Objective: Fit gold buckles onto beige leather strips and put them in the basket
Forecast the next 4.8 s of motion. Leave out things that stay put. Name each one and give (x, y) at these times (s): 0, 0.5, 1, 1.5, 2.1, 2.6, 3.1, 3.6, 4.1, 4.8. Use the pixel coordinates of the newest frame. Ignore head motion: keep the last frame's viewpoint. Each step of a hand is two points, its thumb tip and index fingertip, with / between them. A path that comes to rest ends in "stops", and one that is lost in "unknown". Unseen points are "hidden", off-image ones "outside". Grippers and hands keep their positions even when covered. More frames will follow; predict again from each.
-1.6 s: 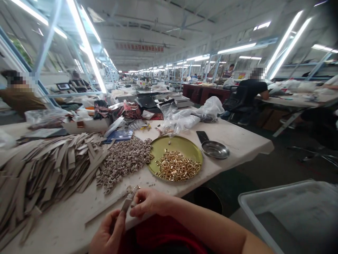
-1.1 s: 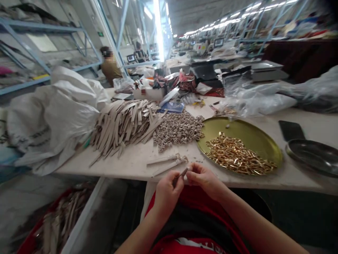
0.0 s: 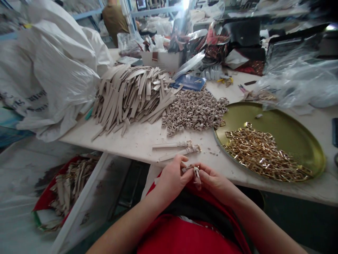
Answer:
beige leather strip with gold buckle: (191, 170) (200, 205) (198, 213) (196, 204) (196, 199) (179, 153) (174, 156) (181, 162) stops
small beige leather loop: (196, 170) (199, 190) (198, 199) (197, 198) (196, 189) hidden hidden hidden hidden hidden
beige leather strip: hidden hidden hidden hidden hidden hidden (163, 103) (159, 107) (167, 173) (172, 163)
left hand: (193, 170)/(189, 161) (197, 198)/(201, 185) (204, 213)/(207, 192) (200, 202)/(199, 206) (198, 193)/(195, 206) (186, 157)/(183, 161) (159, 111)/(157, 109) (151, 116)/(153, 116) (177, 172)/(181, 167) (182, 152)/(185, 152)
right hand: (198, 171)/(192, 169) (204, 187)/(209, 182) (202, 198)/(202, 197) (201, 196)/(200, 196) (200, 188)/(199, 189) (186, 151)/(184, 152) (187, 148)/(184, 147) (194, 149)/(193, 141) (200, 162)/(206, 171) (200, 129)/(197, 129)

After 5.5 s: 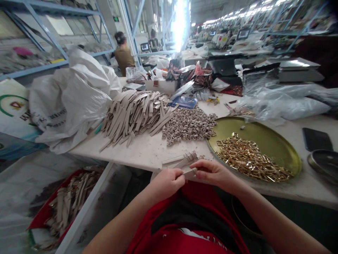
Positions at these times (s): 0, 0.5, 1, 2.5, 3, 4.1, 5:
beige leather strip: (183, 173) (187, 165) (189, 155) (186, 169) (191, 169) (194, 175) (190, 157)
gold buckle: hidden hidden hidden (199, 168) (187, 170) (190, 175) (187, 158)
left hand: (184, 178)/(183, 187) (188, 165)/(186, 175) (195, 156)/(193, 160) (190, 172)/(190, 179) (190, 174)/(191, 175) (196, 178)/(194, 183) (190, 160)/(187, 165)
right hand: (194, 174)/(190, 169) (212, 148)/(212, 150) (215, 141)/(214, 143) (200, 169)/(199, 166) (192, 170)/(193, 171) (200, 177)/(200, 177) (191, 158)/(191, 163)

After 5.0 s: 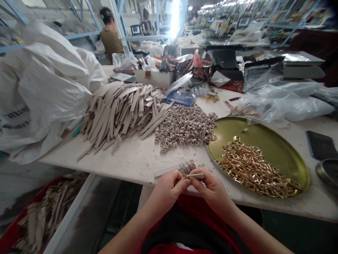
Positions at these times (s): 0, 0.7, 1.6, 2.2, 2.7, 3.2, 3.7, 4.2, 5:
beige leather strip: (189, 176) (179, 169) (189, 199) (187, 188) (186, 186) (188, 208) (190, 228) (185, 208) (187, 214)
gold buckle: (185, 177) (172, 172) hidden hidden (184, 186) (189, 204) (204, 217) (197, 203) (204, 211)
small beige leather loop: hidden (193, 150) (198, 190) (191, 185) (193, 180) (197, 213) (198, 239) (190, 206) (191, 213)
left hand: (189, 180)/(185, 187) (181, 168)/(180, 174) (188, 203)/(189, 212) (185, 191)/(186, 200) (190, 190)/(193, 187) (191, 212)/(186, 200) (192, 234)/(189, 228) (191, 217)/(188, 221) (192, 218)/(185, 228)
right hand: (190, 179)/(190, 184) (191, 152)/(194, 154) (196, 196)/(200, 195) (194, 185)/(191, 182) (193, 180)/(190, 180) (202, 211)/(191, 204) (201, 229)/(201, 221) (188, 217)/(190, 195) (194, 210)/(197, 209)

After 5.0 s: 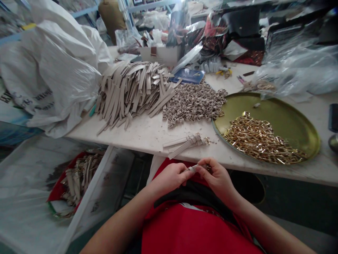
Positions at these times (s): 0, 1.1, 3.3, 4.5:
bunch of buckled beige strips: (182, 143) (182, 143) (64, 171) hidden
beige leather strip: (190, 170) (191, 179) hidden hidden
gold buckle: (205, 167) (204, 176) hidden hidden
small beige leather loop: (193, 169) (194, 179) hidden hidden
left hand: (194, 172)/(189, 181) (196, 179)/(191, 188) (67, 167)/(58, 163) (169, 154)/(169, 154)
right hand: (197, 166)/(199, 167) (196, 177)/(197, 178) unknown

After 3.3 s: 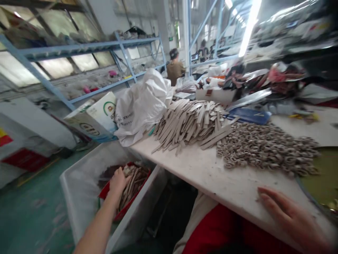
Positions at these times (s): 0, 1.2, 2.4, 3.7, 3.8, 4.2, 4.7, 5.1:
beige leather strip: hidden (257, 198) (221, 176) (272, 222) (273, 221) (281, 203) (265, 193) (276, 210)
small beige leather loop: hidden hidden (274, 176) (287, 220) (280, 221) (272, 203) hidden hidden
left hand: (132, 171)/(128, 165) (245, 203)/(243, 202) (231, 178)/(231, 176) (273, 225)/(269, 237) (273, 225)/(269, 236) (273, 205)/(267, 195) (266, 194)/(264, 203) (277, 212)/(274, 221)

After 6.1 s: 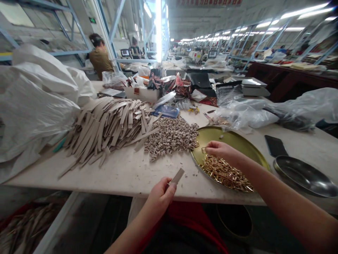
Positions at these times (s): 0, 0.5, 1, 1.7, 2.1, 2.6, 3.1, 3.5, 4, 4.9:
beige leather strip: (175, 180) (171, 181) (169, 203) (171, 199) (173, 195) (178, 190) (181, 202) (186, 215) (176, 188) (171, 184)
gold buckle: (204, 150) (174, 183) (174, 198) (185, 193) (179, 189) (175, 193) (176, 202) (181, 212) (170, 191) hidden
left hand: (177, 184)/(177, 188) (179, 183)/(176, 189) (181, 200)/(179, 200) (174, 202)/(175, 206) (173, 198)/(176, 203) (178, 194)/(176, 200) (180, 207)/(177, 212) (182, 222)/(180, 227) (177, 192)/(177, 189) (172, 186)/(172, 193)
right hand: (204, 151)/(205, 154) (177, 182)/(181, 181) (179, 197)/(181, 193) (186, 194)/(184, 187) (180, 190)/(179, 187) (179, 185)/(180, 192) (182, 202)/(182, 205) (186, 219)/(187, 220) (185, 176)/(183, 181) (191, 153)/(190, 154)

